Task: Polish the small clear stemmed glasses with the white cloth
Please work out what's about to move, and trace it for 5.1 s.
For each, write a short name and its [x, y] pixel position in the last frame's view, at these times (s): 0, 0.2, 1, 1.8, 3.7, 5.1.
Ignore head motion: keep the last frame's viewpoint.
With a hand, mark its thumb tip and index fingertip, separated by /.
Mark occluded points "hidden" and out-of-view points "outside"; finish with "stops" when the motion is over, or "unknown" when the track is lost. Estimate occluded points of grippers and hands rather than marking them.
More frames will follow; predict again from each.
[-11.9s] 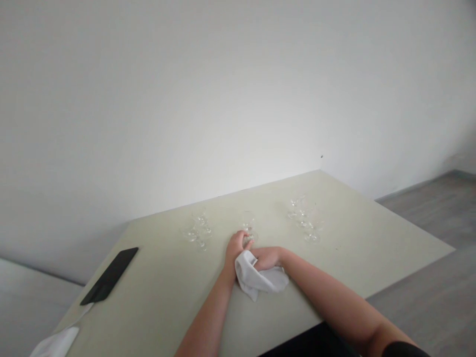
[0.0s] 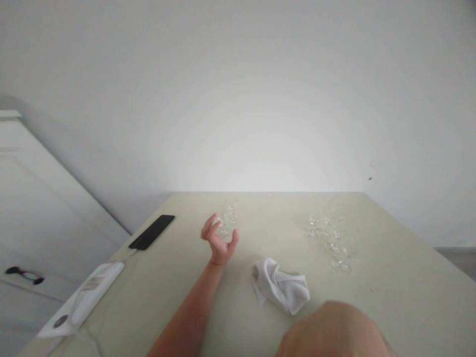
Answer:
white cloth: [280, 287] [280, 287] [280, 257] [269, 235] hidden [257, 236]
small clear stemmed glass: [222, 224] [222, 224] [232, 230] [250, 240] [248, 242] hidden
left hand: [235, 230]/[218, 223] [229, 222]/[201, 215] [241, 228]/[231, 222] [259, 249]/[257, 236] [254, 239]/[259, 235] [251, 242]/[250, 244]

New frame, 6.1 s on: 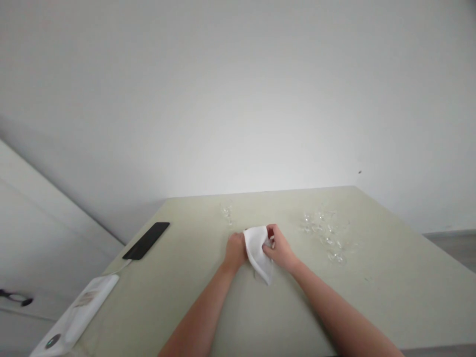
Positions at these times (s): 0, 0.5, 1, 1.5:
white cloth: [258, 251] [269, 267] [275, 264] [274, 262]
right hand: [266, 246]/[264, 236] [262, 250]/[264, 249] [263, 250]/[268, 251] [262, 254]/[269, 252]

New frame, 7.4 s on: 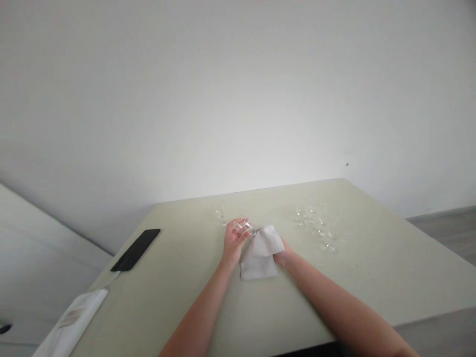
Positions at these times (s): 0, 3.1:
left hand: [248, 233]/[240, 222] [229, 220]/[208, 214]

